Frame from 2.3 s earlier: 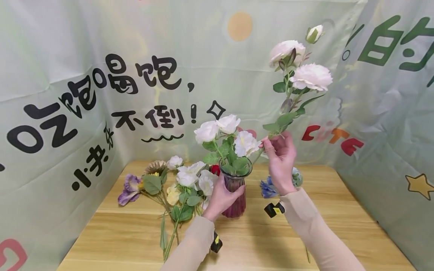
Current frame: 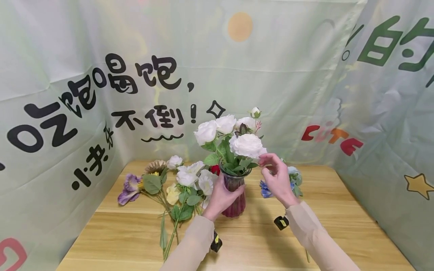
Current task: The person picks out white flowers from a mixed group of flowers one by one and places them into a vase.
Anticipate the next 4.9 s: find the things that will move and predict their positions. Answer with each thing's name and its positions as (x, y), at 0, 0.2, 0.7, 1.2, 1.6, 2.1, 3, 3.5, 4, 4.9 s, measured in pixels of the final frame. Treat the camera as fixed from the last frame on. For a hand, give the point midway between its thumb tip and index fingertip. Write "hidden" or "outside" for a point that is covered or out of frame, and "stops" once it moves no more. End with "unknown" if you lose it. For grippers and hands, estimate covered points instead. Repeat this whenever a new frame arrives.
purple ribbed glass vase: (234, 191) (233, 191) (233, 191) (238, 190) (243, 188) stops
white rose with leafy stem: (184, 193) (184, 193) (184, 193) (184, 193) (184, 193) (184, 193) (184, 193) (185, 193) (184, 193) (178, 186)
left hand: (242, 176) (242, 176) (242, 176) (248, 177) (254, 179) (223, 180) (184, 211) (184, 214) (183, 215) (177, 205)
right hand: (266, 165) (269, 168) (275, 179) (281, 189) (283, 192) (277, 189) (251, 182) stops

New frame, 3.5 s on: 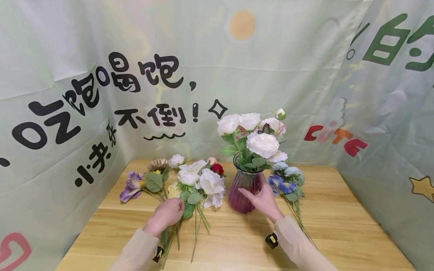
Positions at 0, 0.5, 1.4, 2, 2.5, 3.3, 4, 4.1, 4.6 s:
white rose with leafy stem: (186, 192) (185, 192) (179, 185) (177, 174) (178, 160) (204, 128) (213, 110) (214, 115) (219, 127)
left hand: (185, 213) (184, 214) (178, 203) (180, 186) (184, 172) (211, 141) (222, 122) (223, 125) (227, 138)

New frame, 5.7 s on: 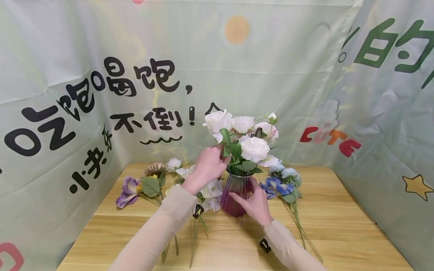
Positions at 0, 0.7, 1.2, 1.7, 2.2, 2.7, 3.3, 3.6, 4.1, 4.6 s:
white rose with leafy stem: (229, 142) (232, 143) (229, 147) (229, 146) (231, 145) (229, 149) (235, 149) stops
left hand: (233, 154) (233, 155) (233, 159) (231, 150) (234, 155) (233, 155) (221, 160) (209, 164) (186, 178) (185, 195)
right hand: (240, 188) (240, 188) (240, 187) (240, 187) (240, 187) (240, 187) (242, 184) (245, 183) (248, 184) (252, 189)

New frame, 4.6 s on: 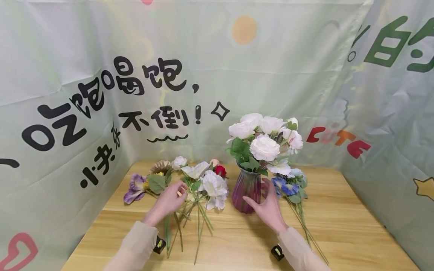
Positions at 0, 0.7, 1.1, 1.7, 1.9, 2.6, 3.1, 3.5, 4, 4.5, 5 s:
large white rose with long leafy stem: (180, 165) (180, 165) (181, 165) (181, 165) (185, 171) (185, 166) (181, 159) (178, 153) (182, 142) (202, 120) (208, 102)
left hand: (191, 193) (200, 190) (201, 193) (202, 193) (198, 191) (189, 184) (188, 181) (184, 175) (189, 161) (208, 144) (220, 126)

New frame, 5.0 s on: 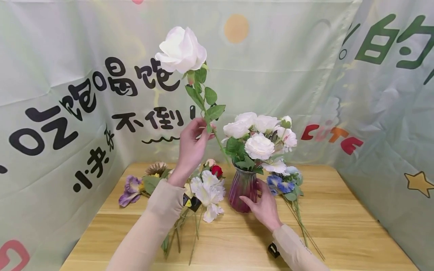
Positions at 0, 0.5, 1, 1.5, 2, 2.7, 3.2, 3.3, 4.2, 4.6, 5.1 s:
large white rose with long leafy stem: (201, 102) (208, 105) (220, 117) (228, 126) (231, 137) (218, 149) (218, 149) (218, 149) (236, 136) (239, 139) (239, 143)
left hand: (215, 126) (224, 127) (230, 138) (235, 145) (239, 154) (228, 154) (232, 159) (232, 158) (239, 144) (243, 151) (244, 156)

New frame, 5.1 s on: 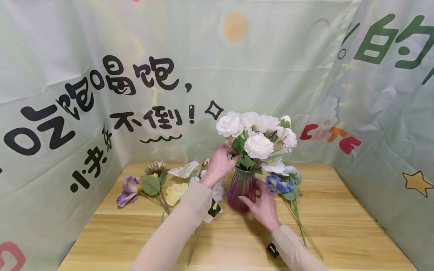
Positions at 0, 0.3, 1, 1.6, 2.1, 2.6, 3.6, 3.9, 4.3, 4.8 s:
white iris with thin stem: (184, 171) (184, 171) (184, 171) (184, 171) (184, 171) (184, 171) (184, 170) (186, 169) (187, 167) (176, 157)
left hand: (243, 156) (243, 156) (225, 166) (205, 168) (193, 176) (191, 196) (197, 200) (198, 200) (193, 195) (186, 189)
right hand: (251, 189) (251, 188) (251, 188) (251, 188) (252, 190) (249, 201) (233, 215) stops

